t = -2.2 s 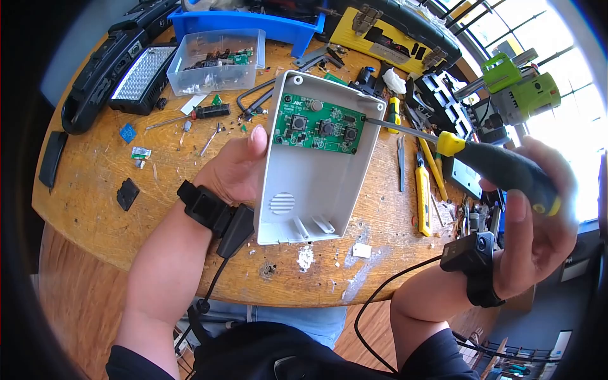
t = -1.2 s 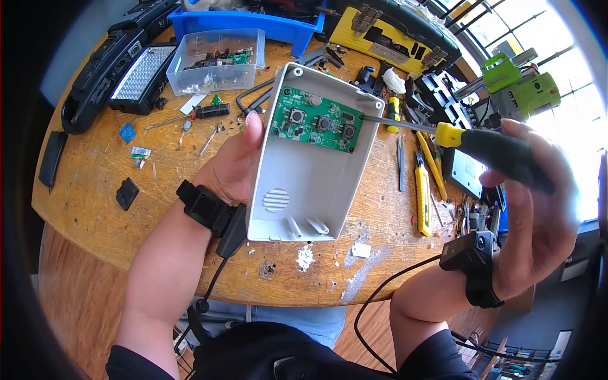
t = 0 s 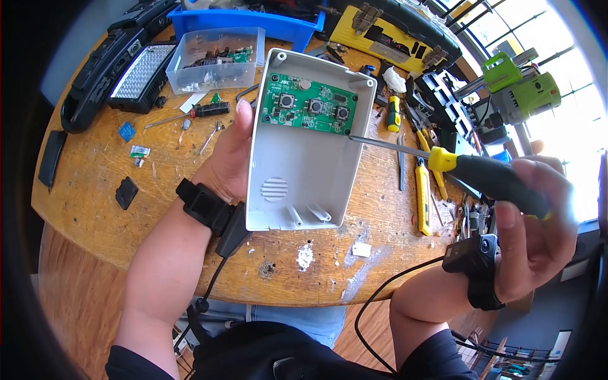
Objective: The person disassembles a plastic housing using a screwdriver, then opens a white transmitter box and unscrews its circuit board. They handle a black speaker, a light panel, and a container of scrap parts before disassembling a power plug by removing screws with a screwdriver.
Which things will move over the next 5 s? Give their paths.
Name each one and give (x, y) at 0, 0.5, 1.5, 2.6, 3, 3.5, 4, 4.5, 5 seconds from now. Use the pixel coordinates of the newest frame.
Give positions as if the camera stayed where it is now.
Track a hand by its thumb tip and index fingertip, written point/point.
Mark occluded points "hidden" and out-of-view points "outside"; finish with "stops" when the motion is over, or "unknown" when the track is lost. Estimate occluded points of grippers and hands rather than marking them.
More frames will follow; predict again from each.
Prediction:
white plastic housing with green circuit board: (306, 142) (307, 141) (311, 140) (313, 141) (320, 150) (319, 148) (318, 146) (327, 156) (322, 148)
green and yellow screwdriver: (461, 165) (458, 158) (445, 159) (457, 158) (419, 173) (416, 165) (401, 182) (412, 202) (413, 181)
left hand: (241, 98)/(320, 100) (241, 98)/(319, 101) (245, 106)/(326, 104) (249, 114)/(329, 114) (254, 117)/(332, 119) unknown
right hand: (506, 219)/(522, 162) (501, 204)/(517, 156) (476, 212)/(498, 155) (494, 213)/(513, 153) (473, 230)/(502, 165) (469, 219)/(499, 158) (435, 251)/(469, 184) (439, 262)/(483, 189) (511, 275)/(549, 157)

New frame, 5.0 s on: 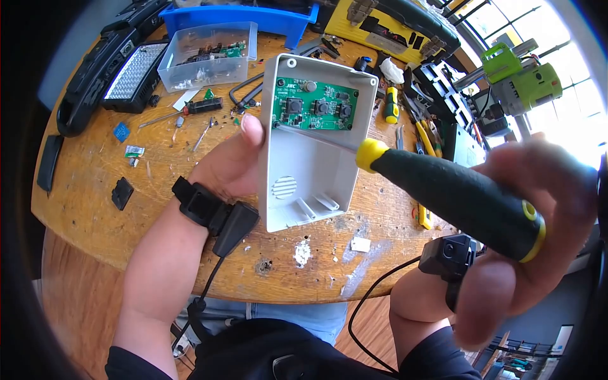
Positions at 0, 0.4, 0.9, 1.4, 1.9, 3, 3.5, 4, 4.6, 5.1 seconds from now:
white plastic housing with green circuit board: (314, 140) (312, 138) (316, 143) (320, 149) (312, 145) (312, 153) (313, 156) (315, 157) (316, 157) (318, 161)
green and yellow screwdriver: (409, 172) (403, 167) (409, 178) (413, 186) (490, 158) (471, 168) (473, 167) (459, 166) (455, 163) (445, 160)
left hand: (238, 119)/(326, 122) (239, 112)/(324, 115) (250, 125)/(322, 122) (260, 136)/(325, 131) (241, 103)/(329, 113) (250, 107)/(329, 121) (245, 108)/(331, 122) (243, 109)/(330, 123) (257, 116)/(331, 128) (264, 123)/(328, 140)
right hand: (519, 280)/(557, 146) (434, 258)/(509, 169) (438, 230)/(493, 185) (466, 211)/(494, 196) (551, 210)/(552, 159) (492, 222)/(544, 145) (496, 233)/(553, 160) (470, 252)/(493, 218) (471, 262)/(516, 196) (489, 255)/(535, 161)

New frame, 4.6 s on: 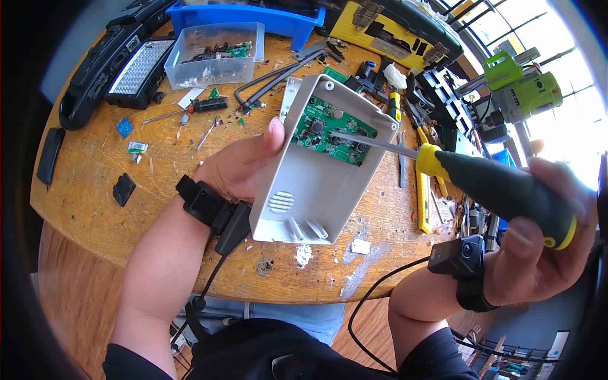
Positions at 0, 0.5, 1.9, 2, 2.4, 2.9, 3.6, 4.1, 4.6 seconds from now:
white plastic housing with green circuit board: (323, 160) (324, 164) (297, 139) (304, 147) (302, 146) (302, 144) (305, 141) (311, 144) (310, 145)
green and yellow screwdriver: (458, 169) (448, 166) (395, 125) (389, 127) (387, 121) (393, 147) (378, 149) (372, 149) (367, 148)
left hand: (267, 117)/(337, 132) (274, 124)/(333, 143) (249, 69)/(328, 107) (252, 74)/(337, 109) (255, 73)/(331, 102) (252, 69)/(345, 114) (240, 83)/(321, 102) (254, 95)/(316, 104) (258, 97)/(312, 106)
right hand: (471, 262)/(514, 200) (489, 255)/(532, 169) (425, 161)/(395, 143) (424, 162)/(392, 145) (417, 168)/(378, 144) (434, 180)/(399, 164) (417, 170)/(393, 171) (408, 168)/(391, 173) (394, 165)/(368, 177)

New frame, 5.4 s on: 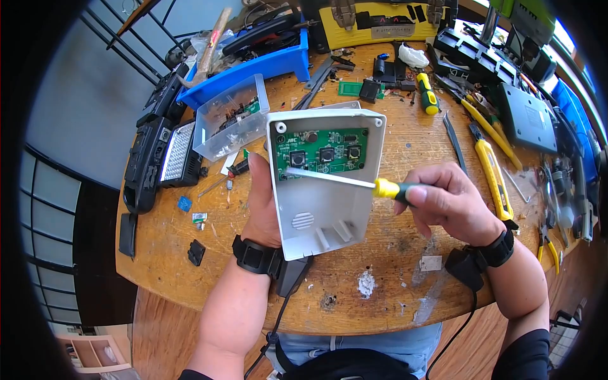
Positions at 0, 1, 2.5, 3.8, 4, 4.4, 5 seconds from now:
white plastic housing with green circuit board: (324, 180) (325, 180) (317, 174) (315, 175) (314, 174) (312, 171) (300, 165)
left hand: (240, 150)/(323, 131) (236, 150)/(321, 129) (227, 147)/(327, 121) (229, 170)/(323, 121) unknown
right hand: (415, 187)/(400, 208) (407, 197)/(396, 216) (410, 188)/(401, 214) (415, 187)/(405, 214) (415, 189)/(406, 215) (420, 186)/(409, 216) (420, 181)/(409, 210)

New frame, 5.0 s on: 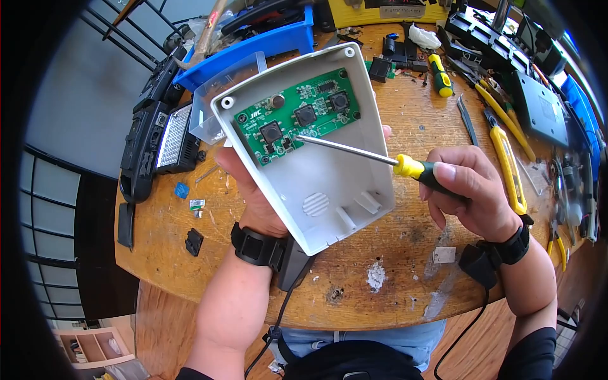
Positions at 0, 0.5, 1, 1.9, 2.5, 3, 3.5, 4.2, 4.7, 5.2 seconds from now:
white plastic housing with green circuit board: (307, 143) (297, 138) (296, 138) (324, 144) (361, 149) (393, 78) (401, 84) (401, 92) (393, 95) (391, 91)
green and yellow screwdriver: (396, 162) (397, 160) (396, 158) (449, 116) (452, 119) (481, 100) (475, 131) (473, 136) (471, 139) (471, 141)
left hand: (204, 146)/(328, 86) (200, 136)/(328, 82) (198, 136)/(326, 82) (221, 132)/(299, 79) (246, 132)/(323, 98) (292, 116)/(345, 98) (313, 132)/(353, 116) (314, 149)/(356, 159) (315, 155)/(363, 108) (314, 148)/(351, 108)
right hand: (443, 165)/(428, 197) (441, 165)/(428, 193) (440, 162)/(426, 192) (447, 154)/(434, 154) (437, 180)/(418, 125) (490, 107)/(451, 111) (492, 98)/(450, 108) unknown

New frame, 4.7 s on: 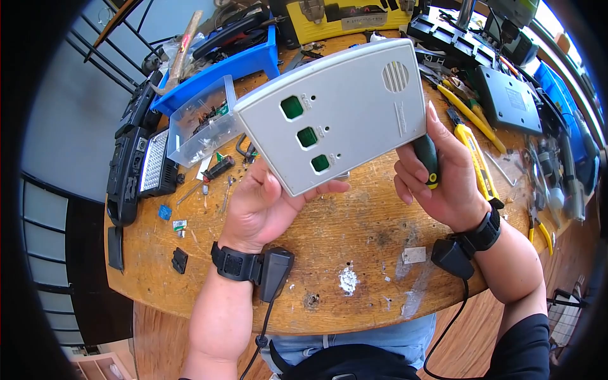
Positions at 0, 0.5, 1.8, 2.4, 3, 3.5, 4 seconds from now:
left hand: (266, 176)/(313, 127) (267, 170)/(302, 128) (264, 169)/(298, 125) (266, 168)/(298, 124) (267, 168)/(296, 122) (271, 170)/(299, 127) (270, 172)/(302, 127)

